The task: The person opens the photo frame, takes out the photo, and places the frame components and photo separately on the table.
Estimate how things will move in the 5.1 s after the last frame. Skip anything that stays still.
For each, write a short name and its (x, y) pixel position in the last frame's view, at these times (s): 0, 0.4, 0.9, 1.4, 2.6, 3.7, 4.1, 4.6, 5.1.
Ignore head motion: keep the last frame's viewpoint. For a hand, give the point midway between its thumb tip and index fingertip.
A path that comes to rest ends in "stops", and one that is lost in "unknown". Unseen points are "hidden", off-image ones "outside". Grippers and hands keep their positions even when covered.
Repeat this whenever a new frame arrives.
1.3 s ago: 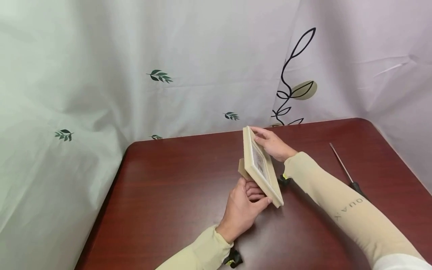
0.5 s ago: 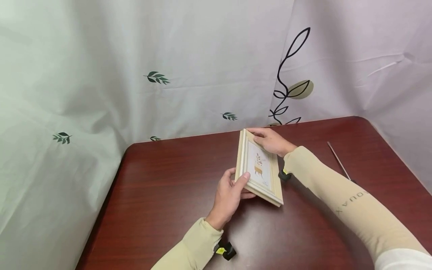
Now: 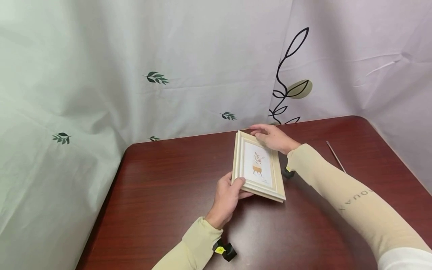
white flower picture: (257, 164) (254, 161) (255, 160) (252, 158) (257, 161) (259, 163) (259, 164) (262, 166) (266, 167)
clear plastic sheet: (257, 164) (254, 161) (255, 160) (252, 158) (257, 161) (259, 163) (260, 164) (262, 166) (266, 167)
left hand: (244, 176) (241, 175) (240, 177) (239, 178) (238, 165) (242, 173) stops
right hand: (251, 131) (267, 130) (267, 138) (263, 144) (267, 149) (270, 154) stops

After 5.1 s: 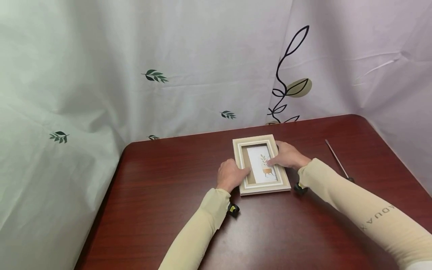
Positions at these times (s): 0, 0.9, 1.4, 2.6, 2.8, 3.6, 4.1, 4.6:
cream picture frame: (261, 164) (247, 163) (225, 164) (176, 173) stops
left hand: (241, 173) (228, 170) (205, 172) (153, 179) (152, 180) (176, 159) (244, 165) (254, 172)
right hand: (268, 154) (260, 149) (259, 152) (277, 156) (277, 156) (272, 158) (262, 168) (263, 171)

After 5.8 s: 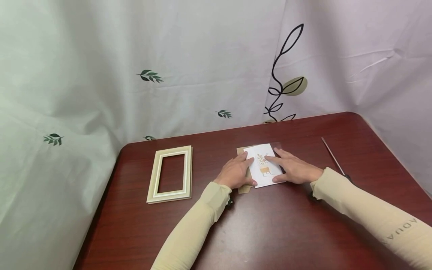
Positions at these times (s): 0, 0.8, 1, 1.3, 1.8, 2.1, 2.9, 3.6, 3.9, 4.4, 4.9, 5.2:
clear plastic sheet: (271, 163) (280, 162) (281, 162) (284, 162) (290, 162) (296, 161) (302, 160) (306, 159) stops
right hand: (268, 170) (277, 169) (278, 169) (281, 170) (287, 170) (292, 169) (300, 168) (303, 167) (293, 163) (269, 162) (260, 170) (261, 170)

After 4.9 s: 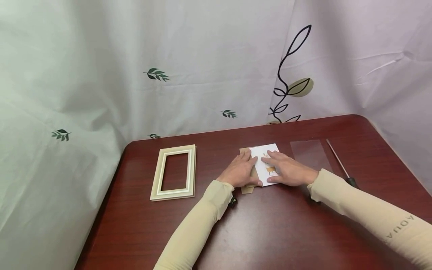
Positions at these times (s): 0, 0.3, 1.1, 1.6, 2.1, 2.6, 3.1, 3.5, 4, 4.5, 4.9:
white flower picture: (269, 165) (270, 165) (272, 163) (276, 163) stops
brown backing board with stand: (254, 168) (255, 168) hidden hidden hidden hidden (242, 167) stops

